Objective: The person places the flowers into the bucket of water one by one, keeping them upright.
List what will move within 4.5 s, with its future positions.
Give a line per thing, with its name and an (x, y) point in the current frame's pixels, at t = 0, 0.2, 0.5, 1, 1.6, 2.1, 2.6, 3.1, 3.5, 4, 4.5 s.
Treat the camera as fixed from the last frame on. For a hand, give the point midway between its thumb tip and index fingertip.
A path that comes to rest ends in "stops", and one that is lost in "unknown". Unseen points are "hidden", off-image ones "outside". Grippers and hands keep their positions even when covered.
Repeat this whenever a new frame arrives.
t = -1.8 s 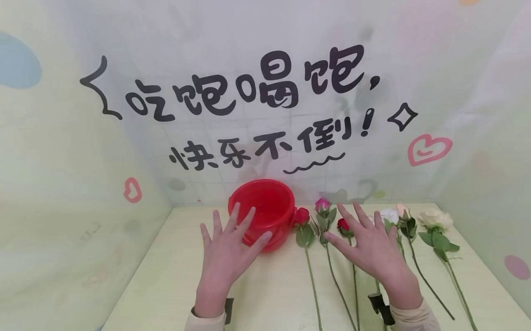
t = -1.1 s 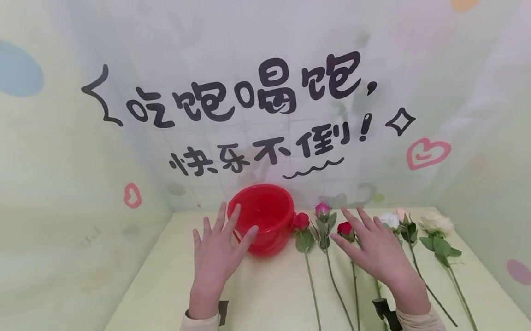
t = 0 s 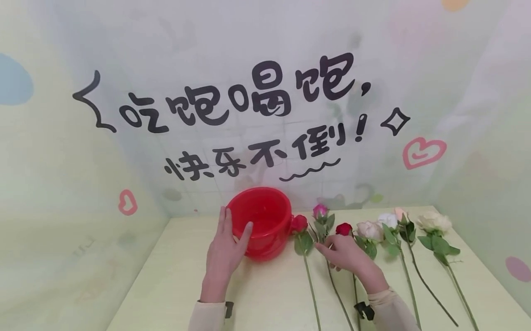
red rose with leafy stem: (305, 263) (305, 263) (305, 263) (306, 264) (307, 264) (311, 256) (325, 229) (336, 191) (335, 165) (315, 159) (296, 172)
right hand: (311, 251) (309, 254) (305, 260) (301, 265) (299, 267) (304, 254) (319, 223) (330, 184) (328, 163) (309, 156) (291, 166)

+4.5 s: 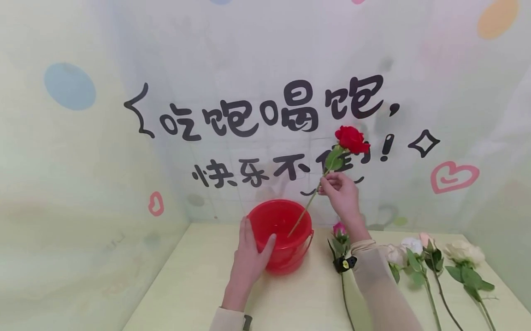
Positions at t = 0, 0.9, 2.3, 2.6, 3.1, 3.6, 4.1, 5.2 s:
red rose with leafy stem: (320, 185) (299, 201) (289, 211) (288, 213) (289, 213) (294, 213) (299, 217) (300, 215)
right hand: (315, 179) (292, 198) (282, 212) (281, 213) (282, 215) (287, 216) (288, 210) (340, 257)

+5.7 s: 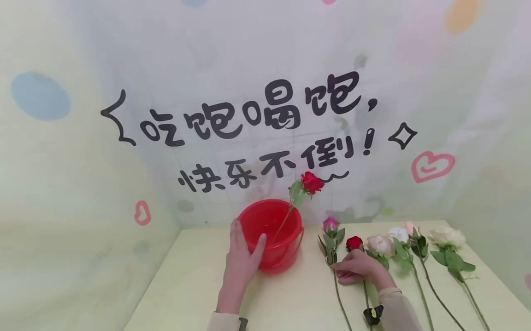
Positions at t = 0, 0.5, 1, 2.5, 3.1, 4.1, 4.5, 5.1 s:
magenta rose with leafy stem: (335, 275) (336, 276) (335, 270) (320, 200) (310, 179) (304, 165) (300, 174) (292, 195)
right hand: (328, 270) (326, 271) (325, 261) (312, 188) (306, 167) (302, 151) (297, 161) (289, 183)

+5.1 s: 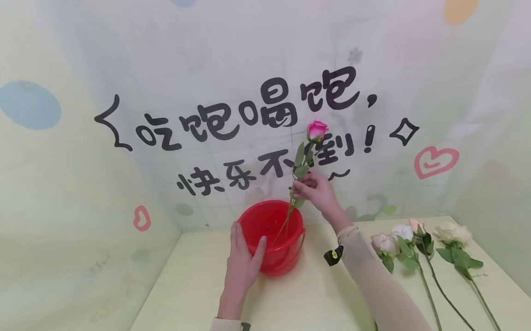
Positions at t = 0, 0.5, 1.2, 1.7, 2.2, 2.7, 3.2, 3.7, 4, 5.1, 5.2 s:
magenta rose with leafy stem: (292, 194) (293, 204) (291, 203) (295, 202) (298, 199) (303, 197) (315, 202) (320, 205) stops
dark red rose with bare stem: (361, 241) (361, 241) (361, 241) (361, 241) (361, 241) (361, 241) (361, 241) (361, 241) (361, 241) (368, 285) (368, 286)
right hand: (288, 183) (289, 194) (288, 196) (293, 198) (295, 199) (297, 201) (303, 208) (321, 226) (342, 241) (357, 276) (357, 277)

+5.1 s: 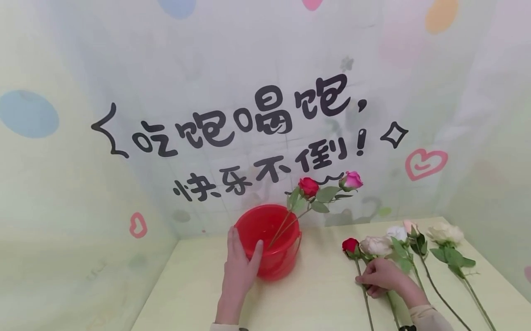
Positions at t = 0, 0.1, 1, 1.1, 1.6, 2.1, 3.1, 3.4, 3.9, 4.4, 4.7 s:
dark red rose with bare stem: (363, 289) (364, 289) (361, 255) (361, 246) (360, 198) (340, 172) (298, 195) (295, 201) (291, 214) (290, 218) (290, 219)
right hand: (353, 279) (353, 280) (352, 237) (354, 228) (355, 185) (335, 162) (295, 187) (290, 196) (286, 210) stops

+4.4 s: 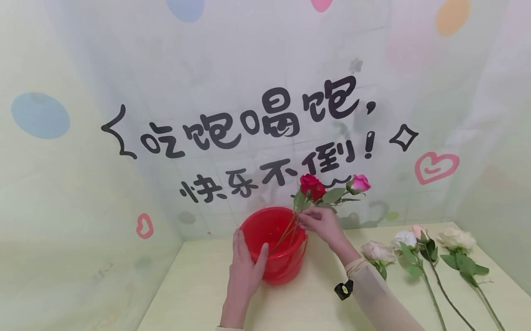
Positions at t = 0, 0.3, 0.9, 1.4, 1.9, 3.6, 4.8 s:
pale pink rose with leafy stem: (382, 270) (382, 270) (382, 270) (382, 270) (382, 270) hidden (367, 244)
right hand: (292, 216) (293, 216) (297, 217) (326, 235) (368, 266) unknown

